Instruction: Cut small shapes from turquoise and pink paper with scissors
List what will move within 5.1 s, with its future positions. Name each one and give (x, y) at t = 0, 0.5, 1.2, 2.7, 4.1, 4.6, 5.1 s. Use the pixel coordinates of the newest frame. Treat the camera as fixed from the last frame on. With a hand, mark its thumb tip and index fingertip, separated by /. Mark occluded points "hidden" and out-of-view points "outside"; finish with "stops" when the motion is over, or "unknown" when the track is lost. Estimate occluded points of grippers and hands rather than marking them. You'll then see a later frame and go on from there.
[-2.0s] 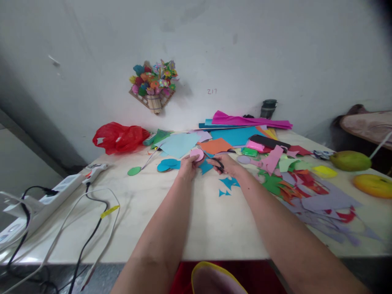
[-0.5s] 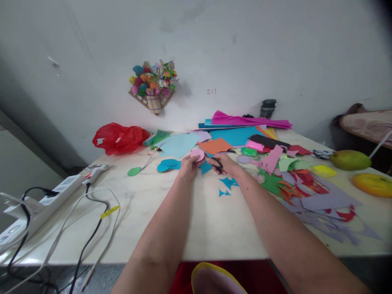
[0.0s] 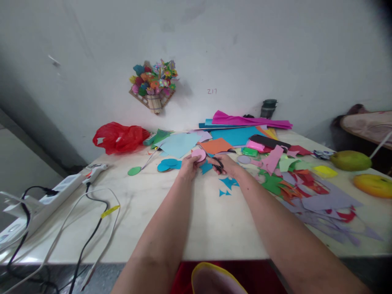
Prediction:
pink paper circle: (199, 155) (199, 155) (199, 153) (210, 153) stops
black-handled scissors: (214, 163) (215, 162) (228, 155) (241, 165) stops
turquoise paper sheet with scalloped edge: (206, 167) (206, 167) (206, 167) (206, 167) (205, 157) (206, 162) (207, 161)
turquoise paper circle: hidden (208, 156) hidden (192, 152) (174, 165) stops
left hand: (201, 156)/(201, 152) (201, 156)/(200, 153) (203, 152)/(203, 154) (195, 150)/(193, 159) (192, 153)/(188, 155) (198, 154)/(194, 155) unknown
right hand: (205, 160)/(212, 164) (205, 159)/(213, 164) (222, 158)/(230, 158) (212, 152)/(215, 159) (212, 156)/(214, 155) stops

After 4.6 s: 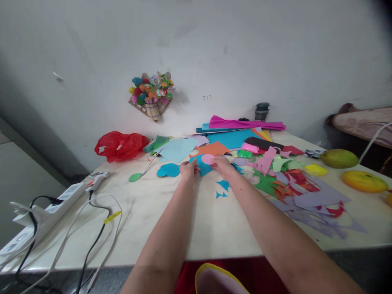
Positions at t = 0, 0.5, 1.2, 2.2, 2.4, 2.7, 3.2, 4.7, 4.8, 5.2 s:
turquoise paper sheet with scalloped edge: (202, 166) (201, 165) (201, 164) (192, 152) (193, 152) (194, 152) (198, 150) stops
right hand: (209, 161)/(211, 160) (210, 160)/(211, 159) (210, 157)/(209, 157) (207, 154)/(211, 155) (205, 155)/(210, 159) (207, 157)/(210, 158) (204, 160)/(208, 162) stops

